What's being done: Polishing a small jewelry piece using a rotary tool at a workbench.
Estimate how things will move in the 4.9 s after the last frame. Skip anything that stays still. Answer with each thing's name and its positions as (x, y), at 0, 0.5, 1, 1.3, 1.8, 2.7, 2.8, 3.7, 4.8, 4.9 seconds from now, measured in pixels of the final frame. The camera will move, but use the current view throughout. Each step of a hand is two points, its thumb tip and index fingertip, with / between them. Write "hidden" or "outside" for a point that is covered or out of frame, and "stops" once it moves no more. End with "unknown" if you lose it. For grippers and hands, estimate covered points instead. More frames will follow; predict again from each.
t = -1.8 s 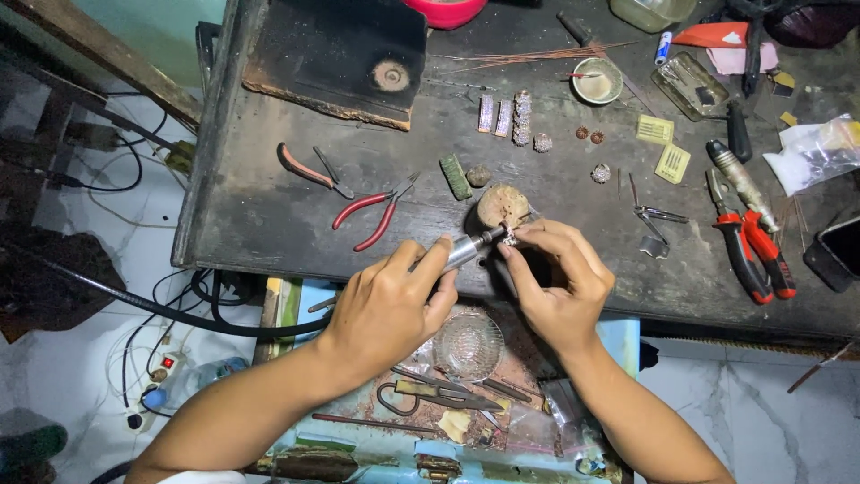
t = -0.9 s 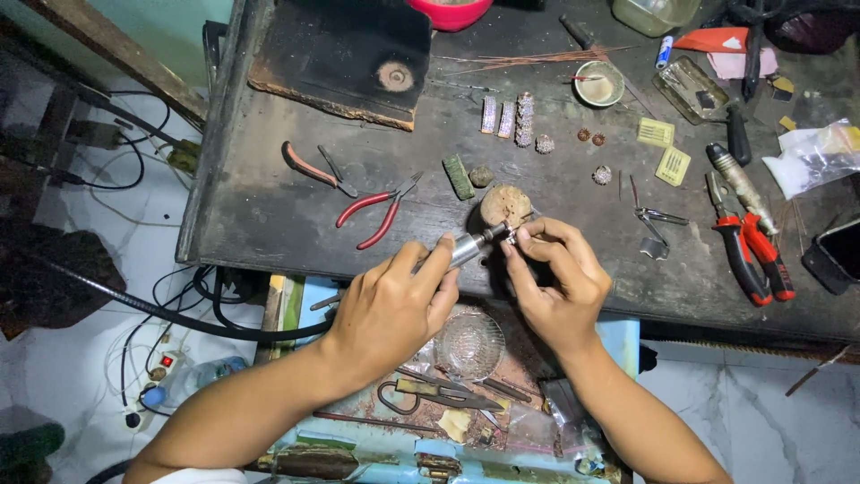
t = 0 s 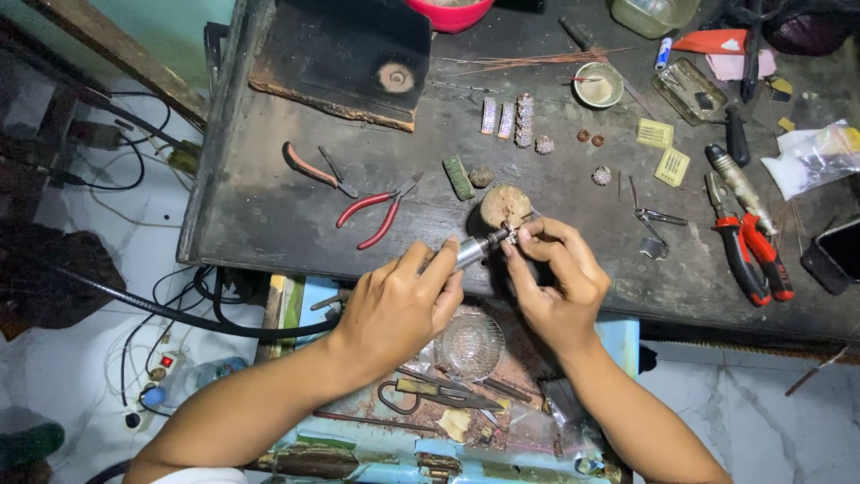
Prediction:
left hand: (454, 275)/(455, 251) (453, 273)/(454, 249) (446, 275)/(444, 248) (445, 274)/(444, 250) (444, 274)/(442, 255) (445, 268)/(444, 253) (442, 272)/(441, 254) (439, 271)/(438, 252) (442, 267)/(444, 244) (443, 268)/(445, 245)
right hand: (510, 241)/(517, 244) (509, 240)/(518, 243) (509, 240)/(526, 233) (511, 238)/(532, 228) (509, 239)/(528, 227) (505, 238)/(515, 231) (504, 237)/(515, 232) (501, 243)/(521, 232) (510, 244)/(527, 237) (507, 243)/(526, 237)

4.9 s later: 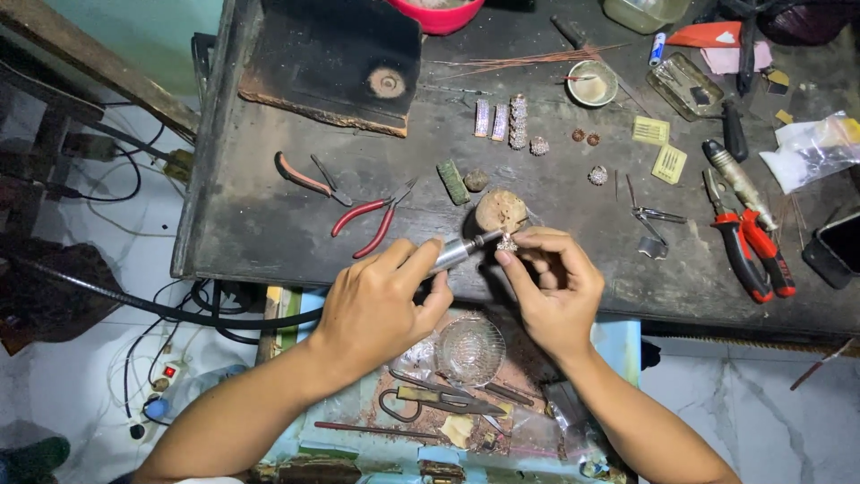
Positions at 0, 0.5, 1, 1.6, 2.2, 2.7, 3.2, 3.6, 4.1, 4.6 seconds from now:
right hand: (503, 249)/(522, 242) (501, 248)/(521, 260) (501, 244)/(516, 254) (502, 245)/(515, 249) (500, 246)/(516, 234) (500, 248)/(510, 248) (503, 244)/(515, 241) (501, 246)/(517, 232) (505, 248)/(514, 240) (498, 248)/(517, 233)

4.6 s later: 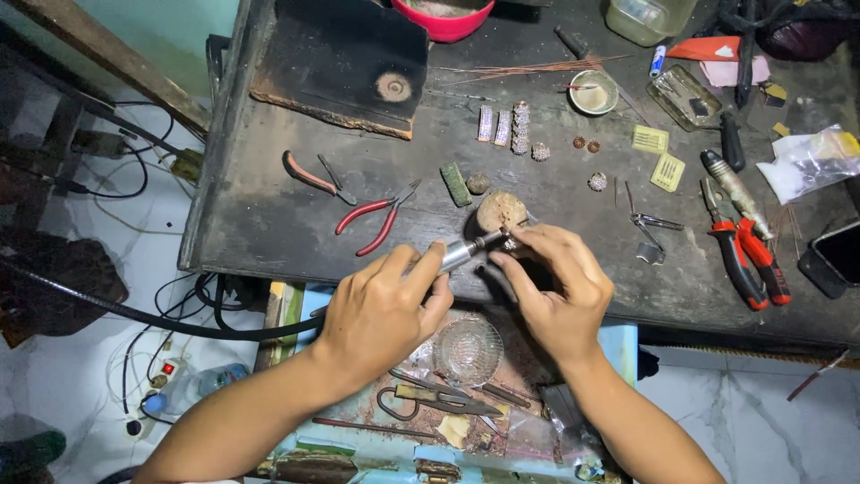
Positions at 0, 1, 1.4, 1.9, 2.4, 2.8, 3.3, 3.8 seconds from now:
right hand: (498, 248)/(517, 233) (502, 246)/(513, 239) (504, 244)/(515, 240) (508, 243)/(517, 236) (507, 244)/(516, 234) (513, 238)/(514, 234) stops

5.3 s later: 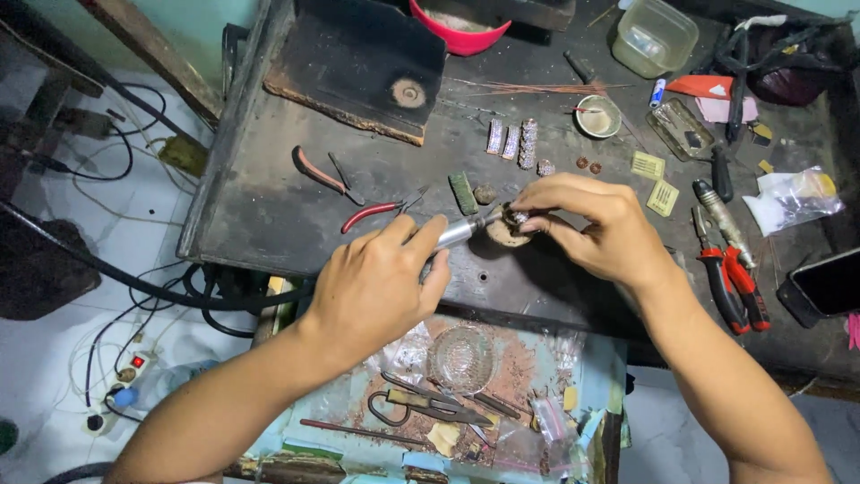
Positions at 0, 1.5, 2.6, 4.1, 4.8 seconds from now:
silver rotary tool handpiece: (450, 235) (462, 232) (457, 229) (433, 212) (484, 226)
small studded ring: (519, 218) (508, 215) (508, 214) (548, 193) (529, 273)
left hand: (442, 254)/(439, 231) (444, 249)/(442, 241) (446, 248)/(440, 235) (428, 236)/(423, 203) (496, 264)/(508, 244)
right hand: (515, 217)/(513, 210) (522, 212)/(531, 226) (525, 213)/(533, 220) (551, 199)/(561, 174) (525, 284)/(552, 274)

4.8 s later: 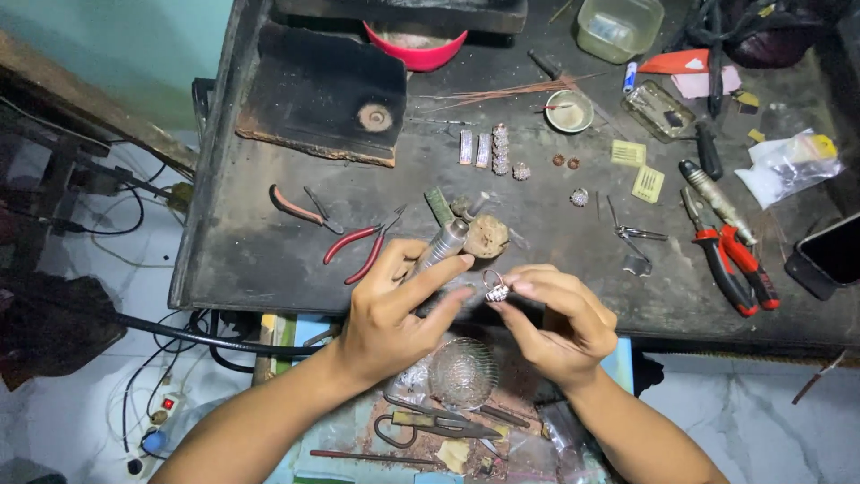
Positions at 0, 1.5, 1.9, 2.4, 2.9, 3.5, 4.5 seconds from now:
silver rotary tool handpiece: (442, 249) (443, 268) (446, 269) (410, 245) (424, 250) (426, 248) (425, 243)
small studded ring: (496, 289) (510, 303) (505, 306) (499, 222) (468, 224) stops
left hand: (460, 285)/(466, 264) (467, 297)/(468, 284) (466, 298)/(470, 285) (406, 259)/(405, 232) (424, 266)/(418, 242) (424, 264)/(419, 243) (419, 260)/(414, 243)
right hand: (494, 300)/(518, 288) (500, 321)/(518, 291) (497, 324)/(513, 293) (504, 221)/(498, 212) (470, 224)/(468, 217) (472, 226)/(469, 217) (464, 222)/(465, 217)

